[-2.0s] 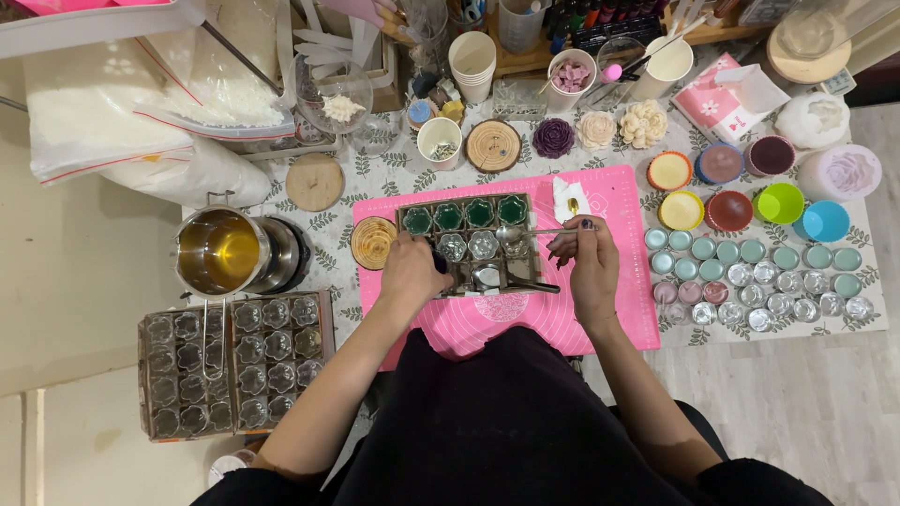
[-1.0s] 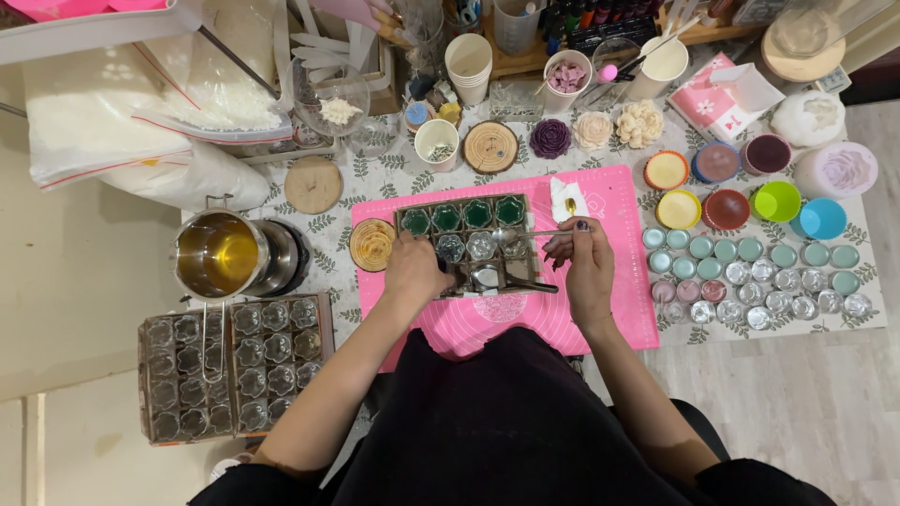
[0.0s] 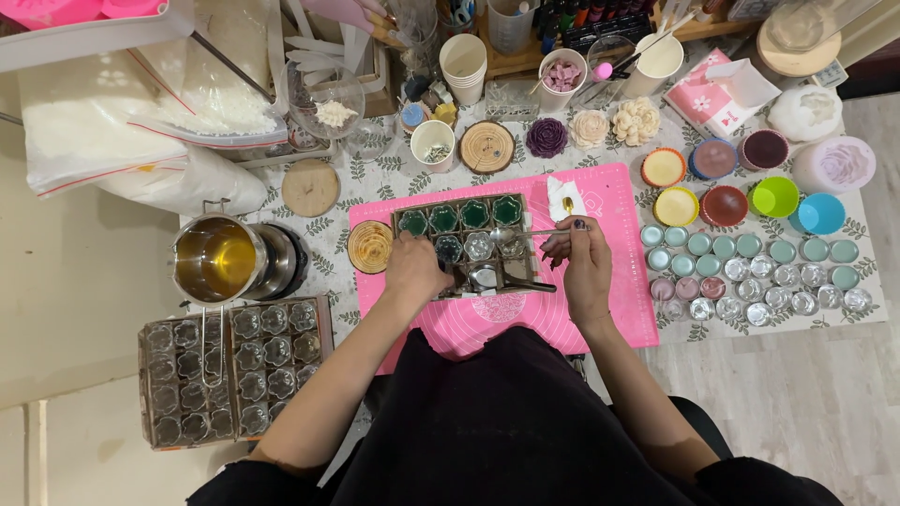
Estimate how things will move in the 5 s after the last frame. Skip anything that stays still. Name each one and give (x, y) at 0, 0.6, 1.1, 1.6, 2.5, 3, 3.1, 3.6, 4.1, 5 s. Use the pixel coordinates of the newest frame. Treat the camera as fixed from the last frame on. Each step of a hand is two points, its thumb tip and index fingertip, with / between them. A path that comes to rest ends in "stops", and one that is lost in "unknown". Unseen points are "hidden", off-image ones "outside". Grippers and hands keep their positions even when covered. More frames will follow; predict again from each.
small glass beaker of dark wax: (433, 264) (434, 263) (433, 263) (431, 265) (449, 265) (457, 265) stops
long silver spoon: (540, 232) (540, 233) (538, 235) (536, 237) (554, 244) (568, 246) stops
left hand: (453, 283)/(419, 254) (452, 282)/(419, 251) (452, 281)/(419, 252) (451, 285)/(417, 252) (475, 285)/(446, 247) (481, 281)/(448, 249) stops
right hand: (580, 224)/(560, 228) (580, 225)/(560, 229) (578, 229)/(558, 232) (575, 229)/(556, 233) (601, 237)/(580, 241) (612, 241)/(591, 243) stops

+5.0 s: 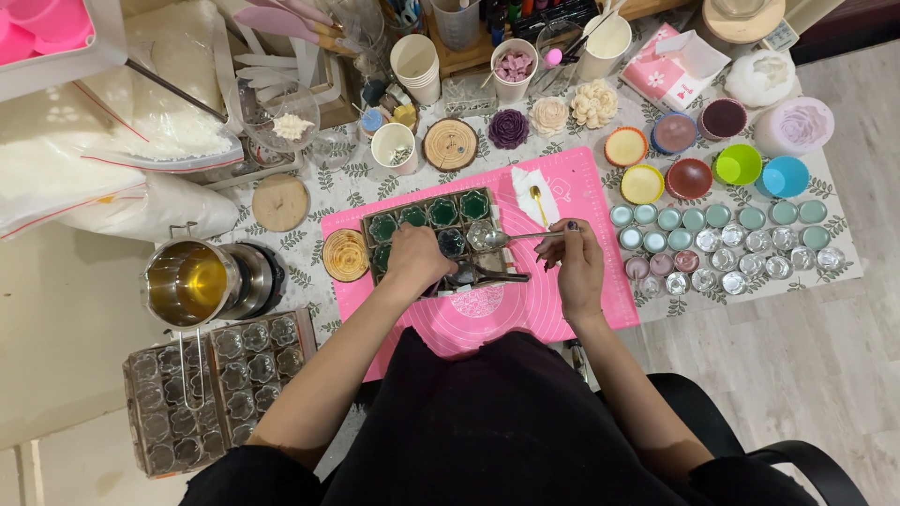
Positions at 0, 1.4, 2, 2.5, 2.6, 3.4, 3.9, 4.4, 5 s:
small glass beaker of dark wax: (435, 267) (428, 268) (407, 285) (402, 278) (413, 272) (460, 265) (463, 257) stops
long silver spoon: (533, 235) (534, 238) (521, 239) (525, 239) (526, 238) (571, 236) (582, 230) stops
left hand: (455, 272)/(423, 253) (454, 277)/(420, 258) (423, 298)/(396, 268) (418, 290)/(390, 258) (429, 287)/(402, 253) (482, 264)/(456, 239) (486, 251)/(461, 228) (486, 246)/(459, 223) (488, 244)/(461, 220)
right hand: (572, 226)/(554, 230) (573, 228)/(554, 231) (560, 225)/(540, 230) (565, 228)/(547, 233) (569, 228)/(550, 233) (614, 232)/(594, 233) (623, 227)/(602, 227) stops

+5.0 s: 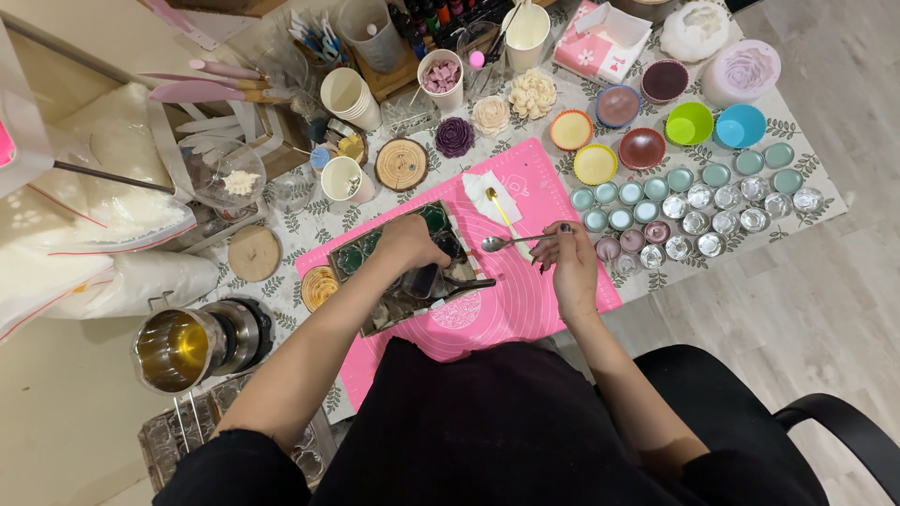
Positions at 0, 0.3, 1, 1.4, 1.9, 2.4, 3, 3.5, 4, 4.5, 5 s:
small glass beaker of dark wax: (420, 278) (421, 279) (379, 291) (368, 301) (378, 294) (390, 293) (355, 314) (381, 296) (423, 262) (439, 262) (415, 280)
long silver spoon: (527, 239) (528, 240) (501, 248) (474, 257) (489, 256) (498, 254) (492, 256) (492, 248) (518, 246) (480, 245) (428, 269)
left hand: (443, 267)/(416, 247) (443, 267)/(417, 248) (395, 306)/(370, 272) (385, 317)/(358, 282) (390, 311)/(368, 274) (402, 312)/(379, 273) (370, 328)/(342, 296) (391, 312)/(370, 277) (416, 278)/(409, 241) (436, 289)/(425, 249) (422, 304)/(406, 265)
right hand: (564, 229)/(546, 232) (564, 229)/(547, 233) (536, 235)/(520, 240) (507, 241)/(492, 247) (525, 243)/(509, 248) (533, 241)/(517, 246) (527, 240)/(511, 246) (531, 234)/(514, 239) (556, 236)/(539, 240) (512, 238)/(498, 238) (452, 254)/(441, 257)

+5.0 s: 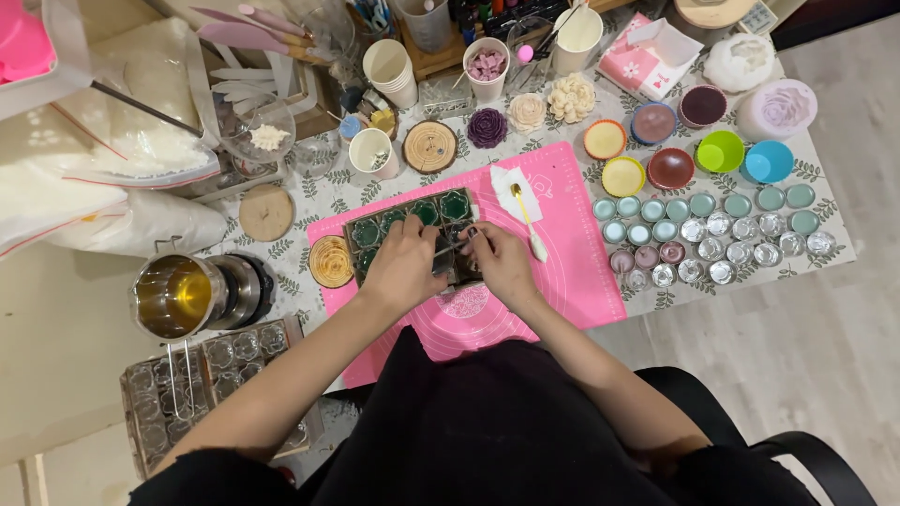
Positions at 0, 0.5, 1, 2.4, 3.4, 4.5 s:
small glass beaker of dark wax: (437, 257) (407, 259) (398, 262) (445, 269) (441, 260) (444, 257)
long silver spoon: (450, 249) (483, 230) (477, 242) (551, 218) (566, 222) (563, 224)
left hand: (441, 281)/(429, 241) (411, 283)/(389, 245) (404, 285)/(378, 250) (466, 266)/(439, 243) (464, 252)/(442, 230) (466, 255)/(441, 234)
right hand: (476, 236)/(464, 238) (516, 221)/(501, 224) (502, 245)/(491, 238) (588, 220)/(571, 217) (603, 223)/(585, 221) (599, 223)/(581, 223)

